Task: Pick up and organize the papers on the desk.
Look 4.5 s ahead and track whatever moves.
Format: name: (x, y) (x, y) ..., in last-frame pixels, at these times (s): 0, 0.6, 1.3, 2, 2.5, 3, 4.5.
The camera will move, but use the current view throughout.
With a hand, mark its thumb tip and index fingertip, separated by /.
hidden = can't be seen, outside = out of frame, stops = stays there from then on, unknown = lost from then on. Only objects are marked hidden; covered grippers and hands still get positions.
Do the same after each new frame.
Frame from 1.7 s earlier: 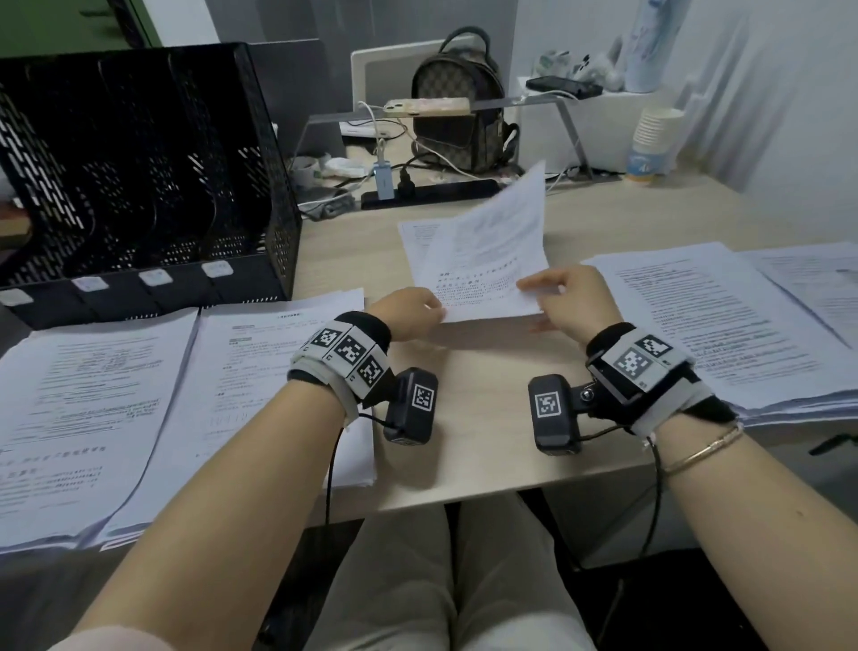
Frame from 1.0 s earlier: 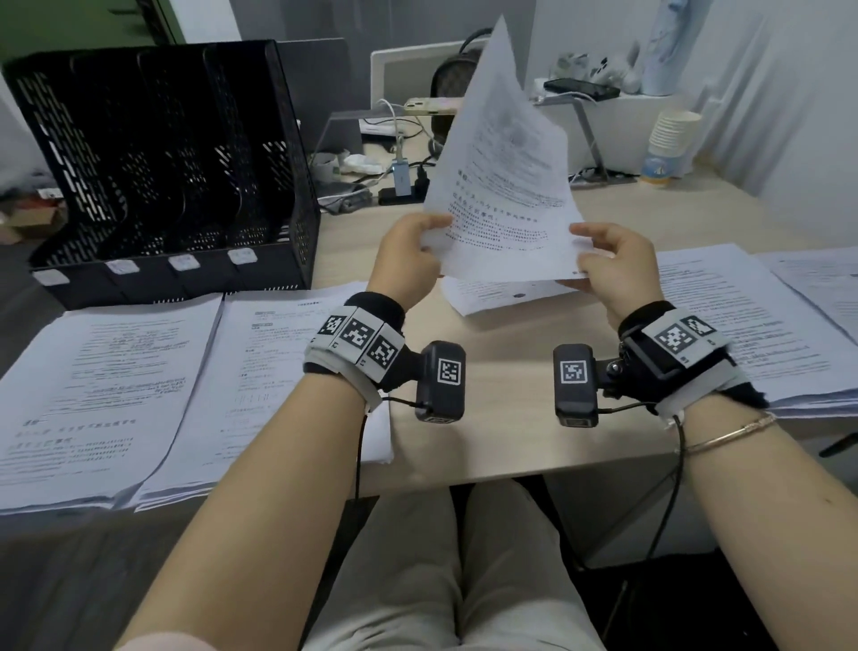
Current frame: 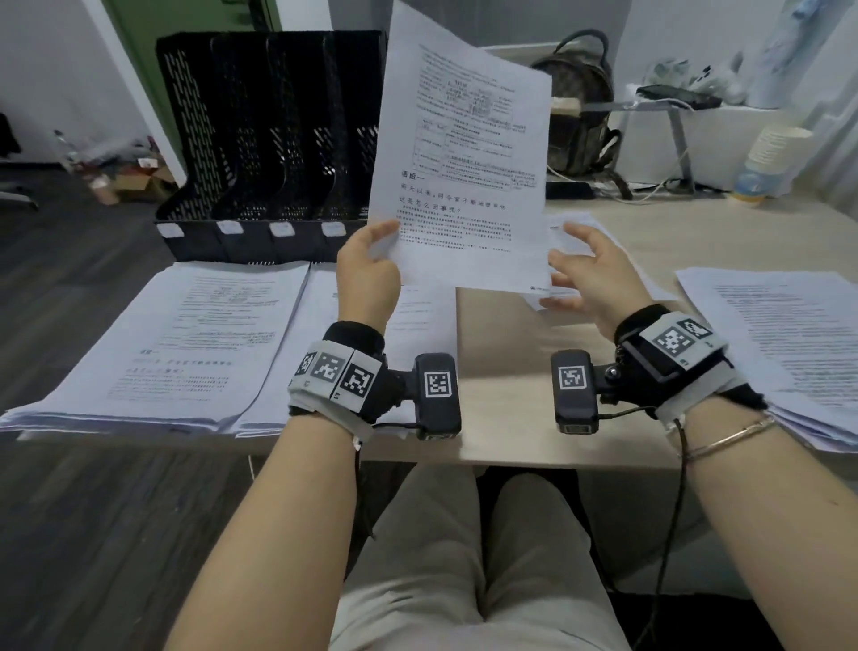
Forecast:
printed sheet with tables: (464, 161) (378, 172) (184, 271) (182, 334) hidden hidden hidden
two-column printed sheet: (574, 242) (574, 242) (574, 242) (574, 242) (574, 242) (573, 262) (704, 199)
left hand: (377, 279)/(392, 225) (282, 282)/(310, 243) (63, 320)/(92, 288) (91, 340)/(111, 318) (307, 242)/(311, 235) (451, 260)/(451, 254) (601, 269)/(621, 232)
right hand: (550, 253)/(559, 227) (469, 262)/(440, 241) (274, 307)/(286, 278) (245, 341)/(260, 339) (453, 271)/(456, 267) (536, 322)/(548, 308) (823, 273)/(810, 256)

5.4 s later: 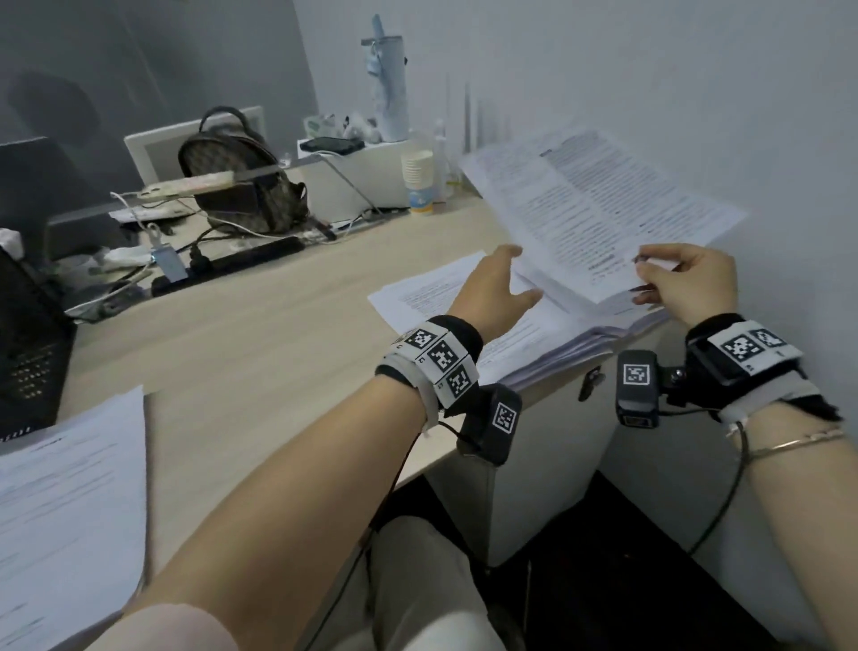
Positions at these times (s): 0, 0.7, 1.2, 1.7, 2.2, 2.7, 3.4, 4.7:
two-column printed sheet: (597, 208) (591, 272) hidden hidden hidden hidden hidden hidden
paper stack with sparse text: (64, 517) (64, 517) (64, 517) (64, 517) (64, 517) (64, 517) (64, 517) (40, 541)
paper stack with dense text: (469, 311) (473, 307) (471, 318) (417, 305) (386, 281) (382, 267) (352, 288) (352, 288)
paper stack with two-column text: (603, 306) (603, 306) (599, 280) (526, 258) (487, 238) (488, 238) (429, 261) (429, 261)
left hand: (539, 287)/(519, 250) (545, 370)/(536, 348) (542, 402)/(529, 357) (475, 375)/(470, 339) (420, 342)/(420, 319) (430, 319)/(417, 275) (276, 350)/(276, 338) outside
right hand: (639, 264)/(637, 250) (656, 292)/(681, 273) (628, 342)/(619, 325) (549, 304)/(550, 302) (500, 292)/(503, 283) (507, 290)/(511, 245) (347, 318)/(333, 293) outside

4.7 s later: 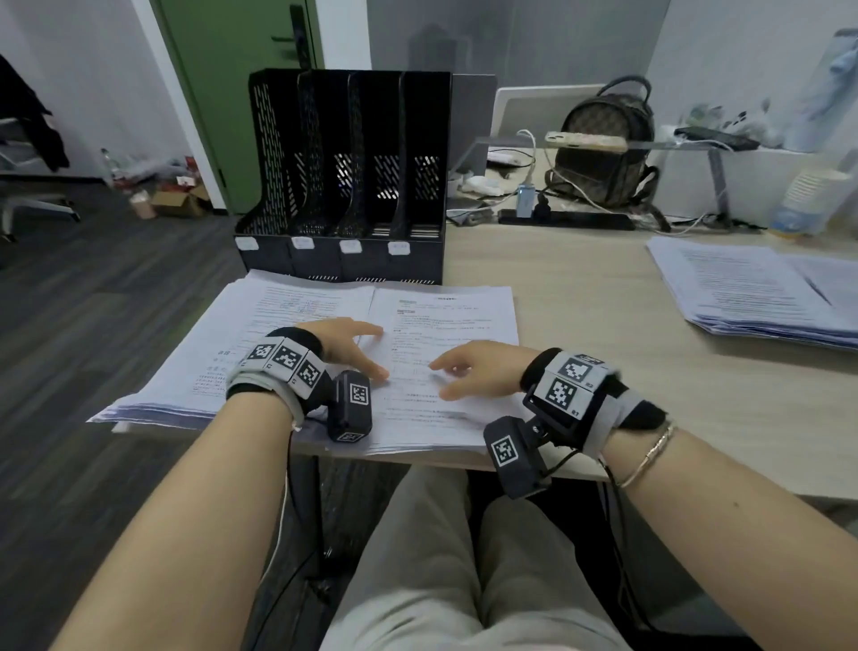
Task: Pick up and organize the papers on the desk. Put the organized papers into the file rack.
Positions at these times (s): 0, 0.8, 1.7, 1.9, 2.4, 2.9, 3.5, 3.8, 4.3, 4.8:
paper stack topped by a page with tables: (248, 342) (402, 372) (419, 357) (415, 361) (415, 357) (413, 350) (416, 356) (415, 364) (427, 364) (422, 327)
paper stack with sparse text: (436, 360) (571, 369) (591, 342) (596, 346) (608, 325) (619, 283) (643, 280) (653, 269) stops
left hand: (390, 379)/(379, 330) (555, 411)/(510, 363) (494, 390)/(459, 346) (491, 392)/(455, 341) (481, 390)/(448, 340) (505, 352)/(472, 309) (442, 309)/(407, 277) (372, 336)/(326, 325) (375, 348)/(351, 344) (343, 311)/(349, 286)
right hand: (439, 394)/(432, 366) (571, 448)/(579, 380) (571, 409)/(563, 347) (539, 434)/(541, 362) (550, 407)/(556, 340) (550, 357)/(562, 292) (532, 324)/(531, 264) (471, 361)/(472, 318) (480, 379)/(490, 340) (467, 379)/(473, 319)

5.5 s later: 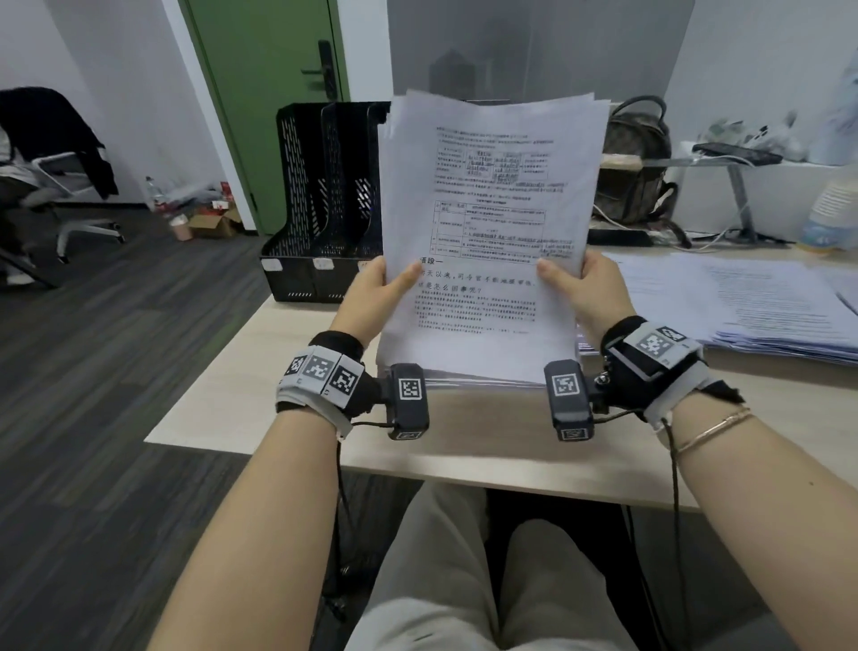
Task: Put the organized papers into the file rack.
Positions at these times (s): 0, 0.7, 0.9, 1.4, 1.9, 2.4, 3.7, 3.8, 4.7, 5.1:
paper stack topped by a page with tables: (485, 239) (470, 245) (466, 243) (478, 243) (475, 239) (489, 247) (501, 251) (507, 248) (462, 293) (455, 297)
left hand: (428, 259)/(418, 263) (406, 246)/(403, 244) (399, 236)/(397, 237) (414, 302)/(413, 273) (420, 278)/(404, 252) (422, 204)/(405, 210) (428, 264)/(426, 258) (422, 248)/(424, 245) (463, 226)/(455, 228) (499, 248)/(479, 237)
right hand: (537, 263)/(540, 251) (518, 260)/(511, 241) (503, 271)/(499, 249) (526, 303)/(506, 275) (527, 293)/(515, 265) (531, 242)/(531, 228) (545, 243)/(539, 221) (566, 237)/(571, 207) (520, 305)/(519, 290) (518, 303)/(515, 295)

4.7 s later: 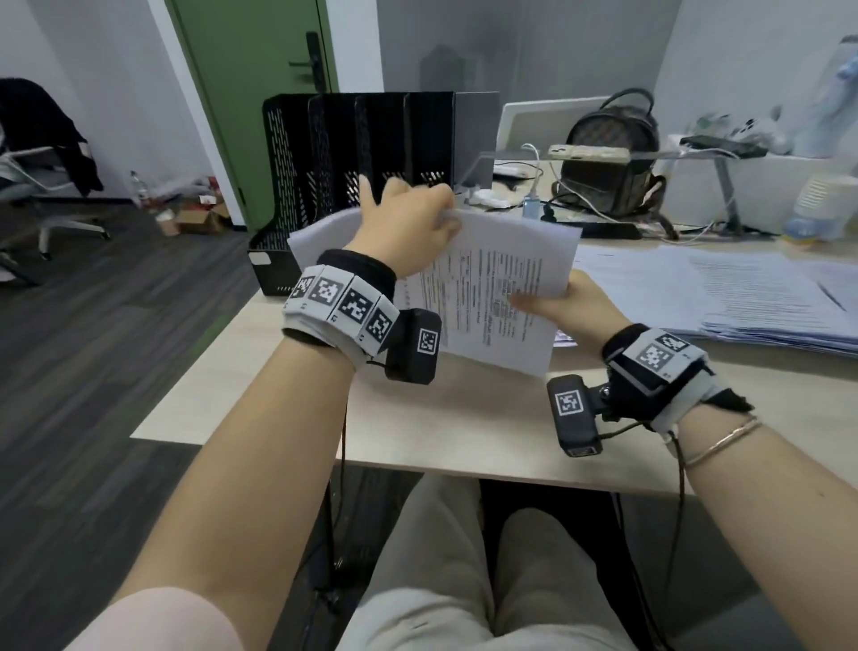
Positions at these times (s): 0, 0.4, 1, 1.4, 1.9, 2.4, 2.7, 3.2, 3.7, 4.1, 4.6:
paper stack topped by a page with tables: (453, 285) (446, 288) (460, 295) (487, 189) (503, 225) (495, 242) (482, 236) (483, 238) (470, 208) (379, 147) (244, 83)
left hand: (453, 217)/(446, 219) (489, 238)/(470, 228) (438, 226)/(422, 224) (402, 191)/(397, 200) (427, 227)/(424, 215) (424, 255)/(423, 247) (433, 234)/(428, 241) (435, 246)/(420, 244) (402, 230)/(404, 217) (329, 168)/(331, 158) (217, 116)/(200, 112)
right hand: (511, 296)/(510, 281) (509, 294)/(506, 286) (548, 295)/(543, 282) (549, 238)/(610, 234) (530, 273)/(530, 254) (526, 263)/(522, 245) (517, 272)/(507, 257) (517, 278)/(505, 266) (511, 236)/(520, 217) (492, 185)/(528, 156) (360, 185)/(364, 155)

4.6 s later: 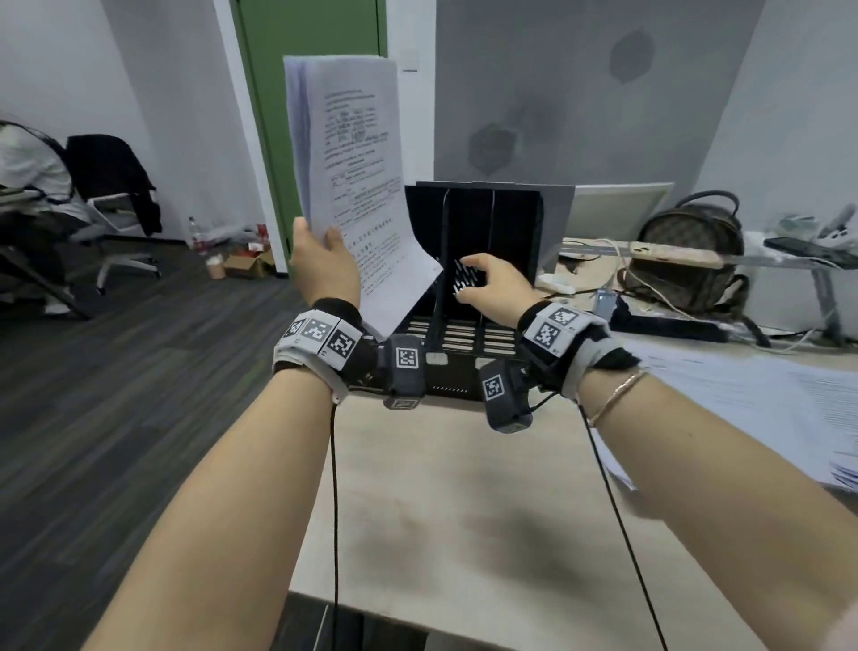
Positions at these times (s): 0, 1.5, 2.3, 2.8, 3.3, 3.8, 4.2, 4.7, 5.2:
paper stack topped by a page with tables: (359, 195) (378, 246) (389, 284) stops
paper stack with sparse text: (717, 403) (717, 403) (717, 403) (717, 403) (700, 418) (683, 432) (644, 433) (668, 443) (662, 450)
left hand: (329, 225)/(310, 217) (354, 287)/(354, 290) (427, 286)/(392, 251) (599, 333)/(576, 303) (655, 407)/(615, 377) (647, 440)/(617, 412) (617, 447)/(579, 420) (631, 474)/(585, 420) (647, 499)/(596, 428)
right hand: (459, 294)/(462, 260) (394, 343)/(397, 300) (453, 339)/(454, 304) (628, 361)/(619, 335) (727, 434)/(727, 409) (709, 488)/(701, 449) (722, 477)/(724, 443) (745, 505)/(757, 500) (733, 478)/(737, 472)

